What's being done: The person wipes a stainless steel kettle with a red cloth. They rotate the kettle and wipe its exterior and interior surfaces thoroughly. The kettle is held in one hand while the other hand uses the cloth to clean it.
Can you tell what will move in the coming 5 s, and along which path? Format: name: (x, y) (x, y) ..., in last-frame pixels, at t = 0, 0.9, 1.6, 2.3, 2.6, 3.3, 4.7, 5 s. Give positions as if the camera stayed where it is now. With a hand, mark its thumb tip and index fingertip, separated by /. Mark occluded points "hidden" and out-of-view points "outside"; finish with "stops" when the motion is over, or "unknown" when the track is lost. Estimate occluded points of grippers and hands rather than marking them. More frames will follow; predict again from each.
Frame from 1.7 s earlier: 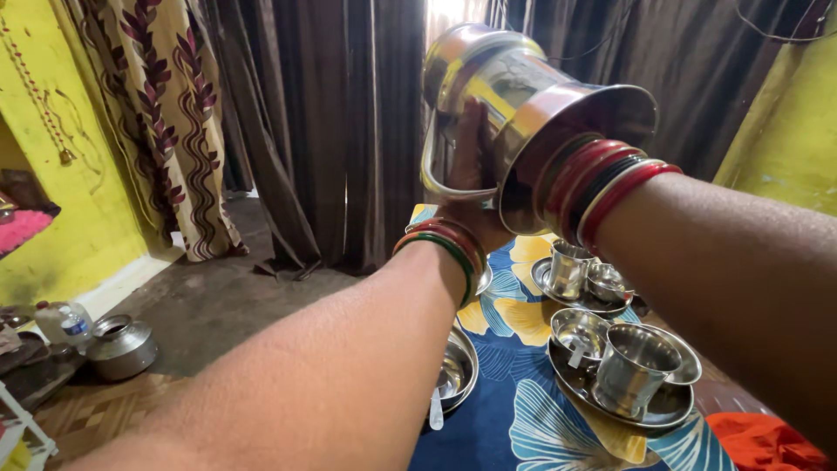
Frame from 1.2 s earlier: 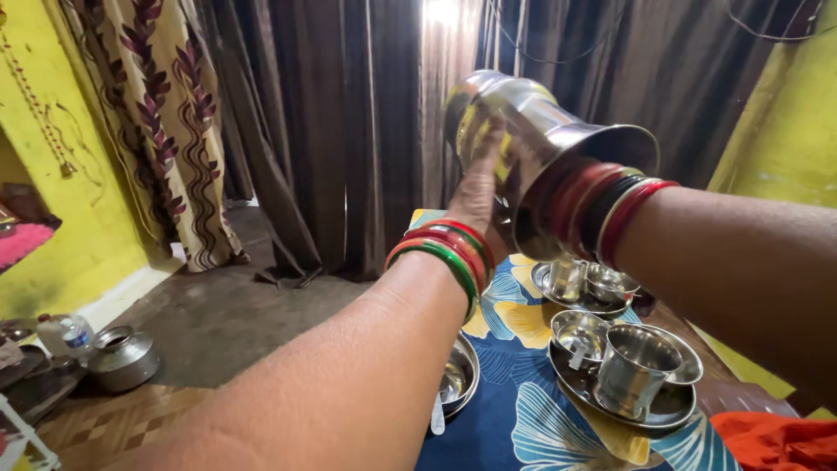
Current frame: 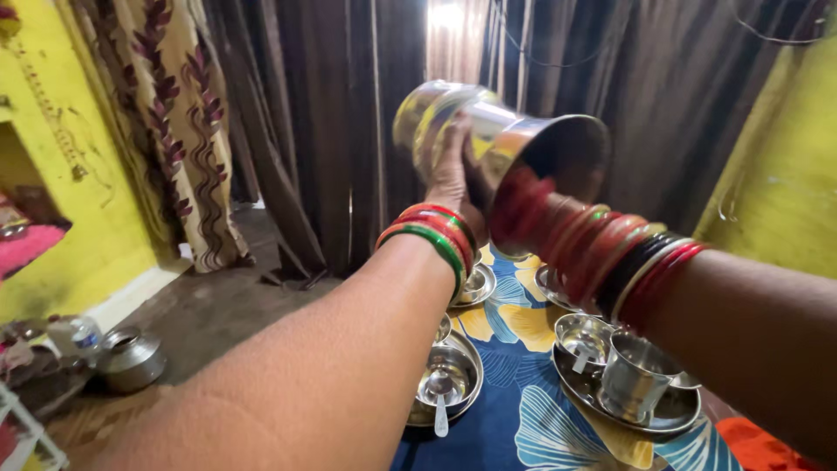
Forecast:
stainless steel kettle: (500, 154) (502, 154) (499, 145) (509, 181) (510, 161) (520, 152) (481, 168) (483, 165)
red cloth: (518, 199) (500, 252) (543, 160) (532, 245) (526, 189) (558, 143) (534, 178) (517, 215)
left hand: (457, 114)/(484, 124) (462, 126)/(482, 145) (466, 102)/(517, 123) (493, 134)/(527, 168) (477, 115)/(532, 144) (516, 122)/(525, 153) (480, 150)/(529, 167) (468, 142)/(513, 165)
right hand: (500, 142)/(498, 144) (503, 181)/(508, 171) (524, 148)/(529, 136) (549, 140)/(528, 154) (515, 167)/(516, 166) (524, 159)/(527, 140) (542, 135)/(533, 149) (493, 193)/(503, 189)

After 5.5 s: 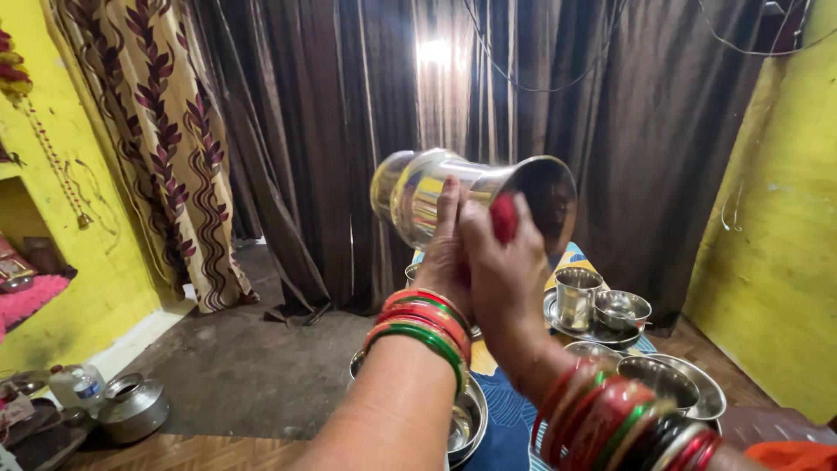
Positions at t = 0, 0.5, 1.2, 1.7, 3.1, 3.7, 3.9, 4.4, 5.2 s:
stainless steel kettle: (464, 200) (474, 179) (467, 188) (467, 198) (520, 208) (527, 209) (540, 214) (525, 209) (502, 209)
red cloth: (504, 217) (506, 187) (504, 255) (499, 272) hidden hidden hidden hidden hidden
left hand: (448, 182)/(498, 194) (450, 157)/(486, 164) (452, 168)/(495, 183) (445, 169)/(514, 211) (497, 174)/(568, 211) (496, 176)/(573, 217) (507, 180)/(576, 222) (492, 173)/(574, 217) (480, 175)/(539, 213)
right hand: (485, 202)/(484, 197) (486, 174)/(492, 172) (486, 217)/(486, 226) (503, 162)/(473, 175) (532, 152)/(492, 172) (537, 159)/(492, 177) (549, 163)/(501, 176) (550, 154)/(540, 144) (514, 185)/(486, 188)

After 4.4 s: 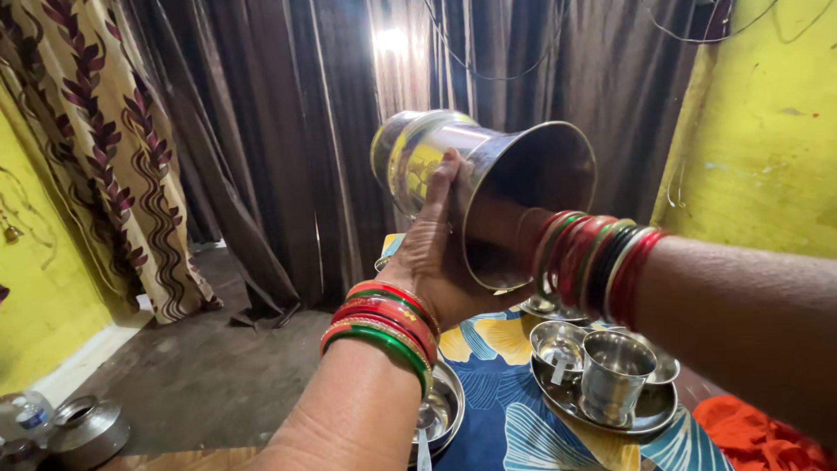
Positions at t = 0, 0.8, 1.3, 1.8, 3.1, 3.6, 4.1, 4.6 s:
stainless steel kettle: (477, 187) (457, 188) (437, 177) (470, 168) (463, 183) (483, 173) (471, 210) (481, 231)
red cloth: hidden hidden (479, 232) (482, 211) (549, 298) (556, 272) (539, 133) (546, 154)
left hand: (442, 152)/(526, 193) (431, 155)/(494, 191) (418, 143)/(487, 174) (440, 143)/(512, 166) (473, 192)/(441, 186) (395, 138)/(422, 198) (397, 184)/(432, 203) (416, 209)/(450, 228)
right hand: (497, 129)/(491, 122) (469, 164)/(442, 169) (476, 195)/(468, 188) (494, 156)/(469, 159) (559, 225)/(547, 235) (558, 214)/(545, 224) (547, 100)/(541, 93) (468, 131)/(469, 123)

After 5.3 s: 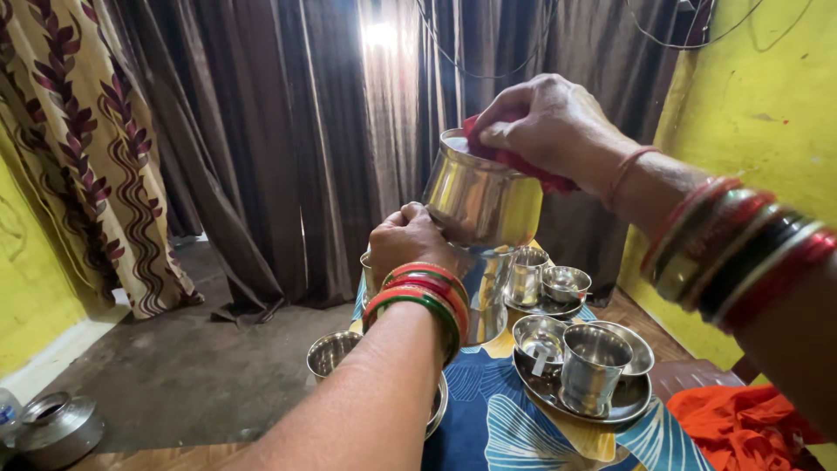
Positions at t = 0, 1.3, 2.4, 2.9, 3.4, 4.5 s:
stainless steel kettle: (477, 235) (497, 232) (475, 182) (466, 173) (482, 194) (490, 203)
red cloth: (517, 157) (519, 148) (463, 123) (474, 129) (524, 158) (524, 142)
left hand: (416, 206)/(441, 218) (423, 197)/(443, 211) (422, 183)/(450, 200) (428, 183)/(438, 204) (401, 172)/(443, 209) (404, 185)/(458, 208)
right hand: (479, 133)/(478, 125) (444, 121)/(451, 105) (475, 132)/(486, 108) (488, 124)/(503, 101) (544, 105)/(534, 107) (532, 91)/(518, 105)

